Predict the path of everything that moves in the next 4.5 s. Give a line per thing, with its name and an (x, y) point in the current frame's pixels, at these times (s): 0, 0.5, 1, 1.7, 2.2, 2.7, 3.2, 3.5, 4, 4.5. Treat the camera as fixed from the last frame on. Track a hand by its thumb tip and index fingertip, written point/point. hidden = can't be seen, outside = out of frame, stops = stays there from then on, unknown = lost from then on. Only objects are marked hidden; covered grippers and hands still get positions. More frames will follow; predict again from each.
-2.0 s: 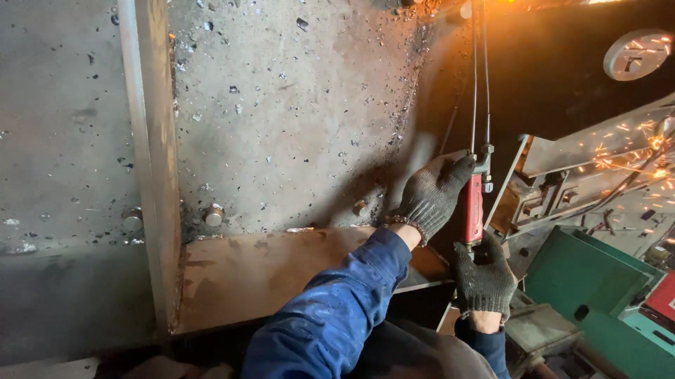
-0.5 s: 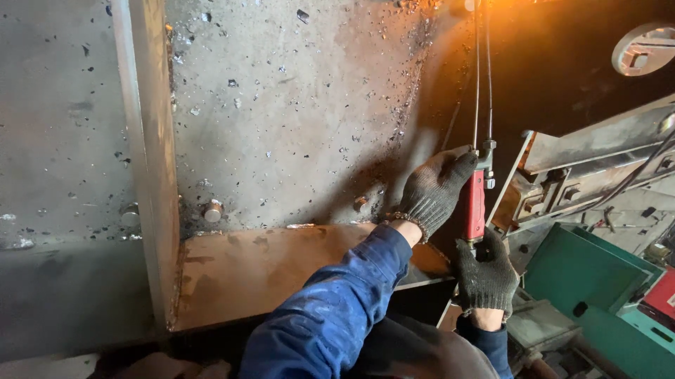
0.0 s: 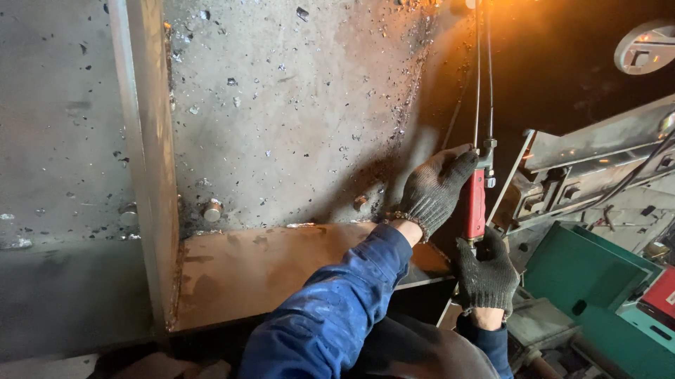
left hand: (473, 157)/(473, 151) (473, 158)/(473, 150) (471, 156)/(474, 149) (471, 157)/(473, 149) (471, 157)/(472, 151) (471, 157)/(469, 143) (471, 159)/(467, 136) (472, 158)/(467, 134) (471, 159)/(468, 135) (470, 158)/(467, 140)

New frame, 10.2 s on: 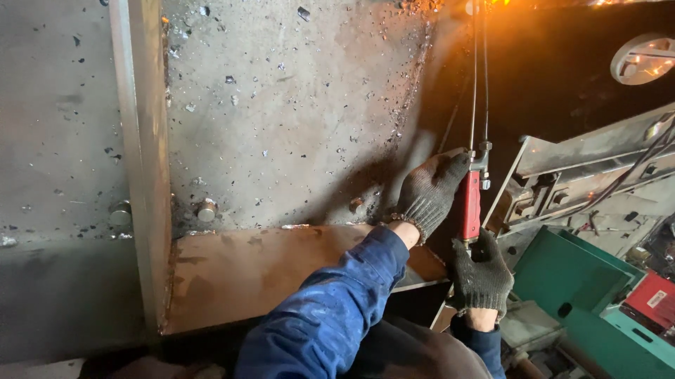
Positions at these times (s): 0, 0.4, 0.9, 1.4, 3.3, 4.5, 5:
red-handled gas cutting torch: (474, 176) (474, 176) (474, 175) (475, 177) (493, 213) hidden hidden
left hand: (466, 159)/(468, 154) (466, 158)/(466, 153) (466, 158)/(467, 152) (473, 158)/(472, 154) (449, 205)/(446, 172) unknown
right hand: (456, 239)/(473, 231) (457, 240)/(474, 231) (458, 240)/(475, 229) (458, 243)/(475, 230) (505, 308)/(538, 286) unknown

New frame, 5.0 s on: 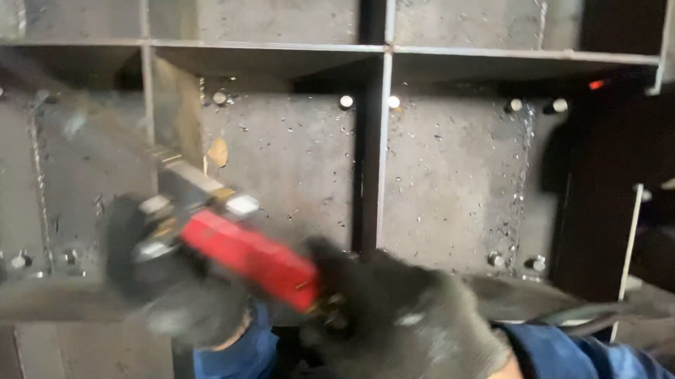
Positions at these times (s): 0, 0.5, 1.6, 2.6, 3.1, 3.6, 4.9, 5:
red-handled gas cutting torch: (197, 221) (326, 213) (357, 241) (373, 255) (411, 257) (423, 240) (357, 245) (356, 243)
left hand: (205, 271)/(196, 247) (307, 223)/(298, 202) (337, 238)/(344, 218) (350, 268)/(355, 232) (403, 277)/(410, 247) (429, 260)/(438, 231) (325, 239)/(336, 220) (326, 237)/(336, 218)

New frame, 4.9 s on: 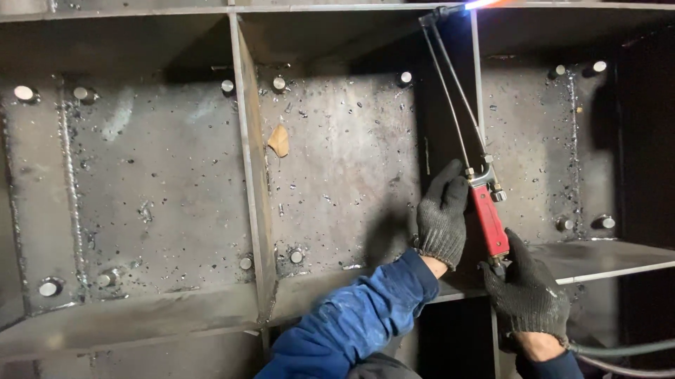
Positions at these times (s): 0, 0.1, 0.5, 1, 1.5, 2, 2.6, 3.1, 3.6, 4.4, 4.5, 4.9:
green and red gas hoses: (628, 360) (622, 358) (624, 353) (627, 355) (631, 356) (633, 357) (632, 356) (632, 356) (634, 357) (627, 359) (627, 359) (647, 365)
right hand: (484, 267)/(505, 231) (478, 266)/(502, 231) (475, 263)/(499, 229) (479, 262)/(502, 228) (480, 262)/(501, 228) (482, 261)/(502, 229) (481, 262)/(502, 229) (472, 263)/(498, 229) (472, 262)/(496, 229) (473, 262)/(496, 228) (472, 262)/(496, 228) (479, 260)/(500, 230)

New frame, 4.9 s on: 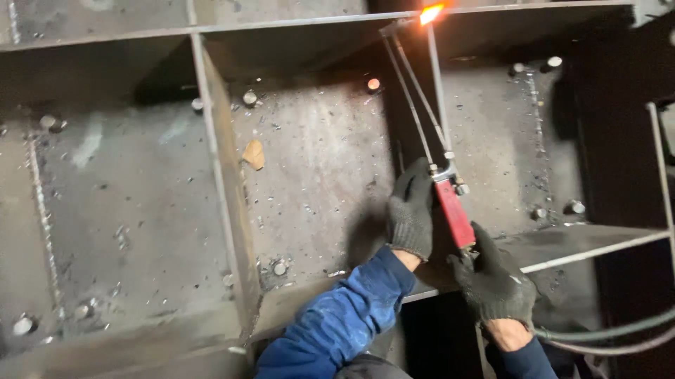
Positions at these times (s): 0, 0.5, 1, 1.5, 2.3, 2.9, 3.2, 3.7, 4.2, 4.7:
red-handled gas cutting torch: (444, 184) (449, 179) (443, 177) (436, 180) (431, 179) stops
green and red gas hoses: (617, 340) outside outside outside (650, 306) stops
left hand: (421, 173)/(423, 166) (437, 164)/(443, 157) (429, 170)/(425, 154) (419, 168)/(414, 160) (413, 168)/(413, 157) stops
right hand: (455, 255)/(472, 224) (455, 254)/(476, 220) (456, 251)/(473, 220) (445, 254)/(467, 218) (441, 252)/(462, 218) stops

